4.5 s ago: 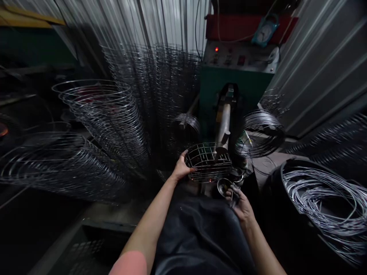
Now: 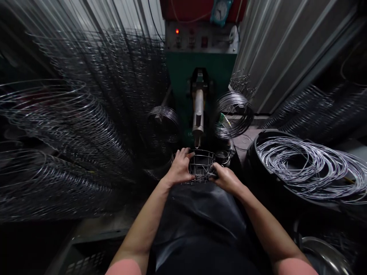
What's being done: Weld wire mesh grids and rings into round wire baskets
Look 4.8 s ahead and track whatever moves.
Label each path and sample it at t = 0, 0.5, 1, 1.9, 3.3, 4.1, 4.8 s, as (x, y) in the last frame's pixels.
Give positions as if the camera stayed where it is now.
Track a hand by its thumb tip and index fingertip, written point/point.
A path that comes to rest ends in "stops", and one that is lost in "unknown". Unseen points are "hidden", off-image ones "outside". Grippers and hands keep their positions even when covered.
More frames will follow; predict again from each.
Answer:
left hand: (193, 175)/(194, 153) (192, 173)/(192, 151) (191, 171)/(192, 151) (192, 163)/(191, 146) (193, 161)/(191, 143) (192, 143)/(189, 143) (190, 153)/(192, 153)
right hand: (211, 179)/(209, 172) (201, 175)/(196, 169) (202, 174)/(196, 171) (200, 164)/(196, 162) (214, 175)/(212, 174) (204, 143)/(205, 146) (203, 143)/(207, 147)

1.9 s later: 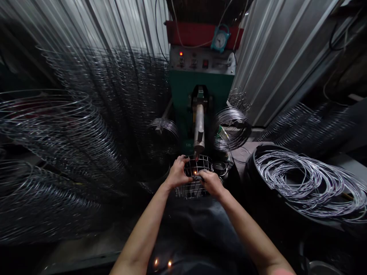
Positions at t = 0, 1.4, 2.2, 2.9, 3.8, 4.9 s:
round wire basket: (196, 175) (196, 175) (194, 178) (196, 173) (125, 223) hidden
round wire grid frame: hidden hidden hidden hidden (174, 170) (192, 189)
left hand: (191, 177)/(190, 159) (192, 175)/(190, 156) (191, 156)/(188, 156) (189, 167)/(191, 167) (113, 214)/(117, 210) (146, 214)/(152, 187)
right hand: (199, 178)/(195, 176) (214, 191)/(212, 190) (203, 156)/(204, 159) (202, 156)/(206, 160) (178, 170)/(182, 173) (222, 198)/(220, 204)

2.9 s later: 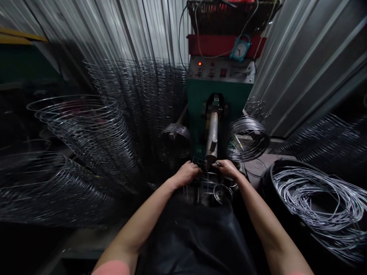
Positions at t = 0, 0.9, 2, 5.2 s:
round wire basket: (205, 183) (132, 224) hidden hidden
round wire grid frame: hidden (176, 182) (197, 204) (203, 248)
left hand: (198, 175)/(200, 175) (122, 214)/(127, 210) (153, 222)/(160, 193) (180, 175)/(183, 172)
right hand: (213, 165)/(217, 170) (188, 178)/(191, 181) (232, 218)/(229, 224) unknown

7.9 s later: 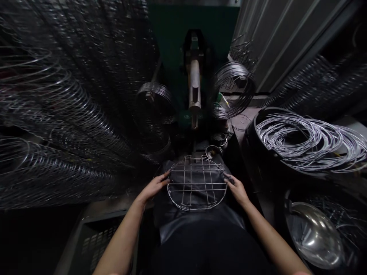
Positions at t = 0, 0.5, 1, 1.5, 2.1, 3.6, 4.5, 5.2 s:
wire mesh grid: hidden hidden hidden hidden (126, 157) (196, 182) stops
left hand: (172, 180)/(173, 171) (174, 201)/(171, 173) (177, 202)/(170, 173) (174, 205)/(169, 176) (100, 166)/(101, 158) (170, 173)/(170, 167) (170, 176)/(170, 168) (177, 198)/(166, 171)
right hand: (224, 179)/(222, 174) (223, 185)/(222, 175) (223, 187)/(222, 176) (223, 184)/(220, 174) (231, 172)/(229, 165) (223, 169)/(219, 164) (223, 172)/(220, 167) (225, 176)/(226, 177)

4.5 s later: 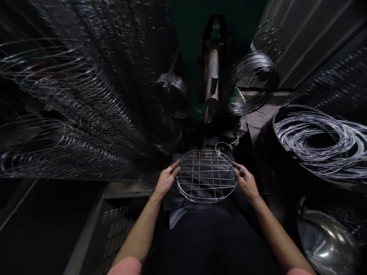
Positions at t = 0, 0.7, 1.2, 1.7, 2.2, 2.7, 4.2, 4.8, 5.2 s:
thin wire ring: hidden hidden hidden (257, 80) (260, 100) (214, 173) (206, 174) stops
left hand: (181, 167)/(180, 159) (186, 188)/(176, 162) (180, 170)/(181, 170) (180, 169)/(182, 170) (182, 168)/(183, 169) (176, 164)/(179, 166) (178, 183)/(182, 165) (185, 190)/(181, 165) (186, 192)/(184, 166)
right hand: (234, 169)/(231, 163) (235, 173)/(235, 174) (238, 171)/(237, 174) (251, 86)/(246, 80) (317, 81)/(315, 68) (242, 146)/(235, 143) (235, 181)/(232, 167) (230, 193)/(232, 168) (232, 192)/(233, 170)

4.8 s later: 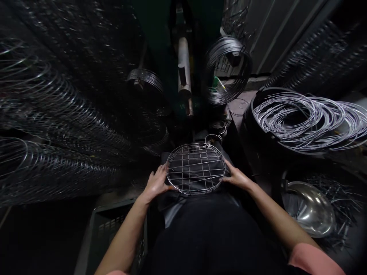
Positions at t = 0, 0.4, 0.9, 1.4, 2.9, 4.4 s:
round wire grid frame: (196, 169) (197, 168) (197, 168) (197, 168) (200, 172) (181, 190)
left hand: (177, 186)/(170, 163) (177, 188)/(173, 163) (167, 165)/(167, 165) (169, 164)/(167, 164) (207, 156)/(210, 154) (168, 192)/(175, 154)
right hand: (220, 180)/(220, 156) (222, 179)/(221, 158) (226, 154)/(229, 159) (224, 161)/(227, 164) (230, 151)/(230, 147) (229, 174)/(230, 172)

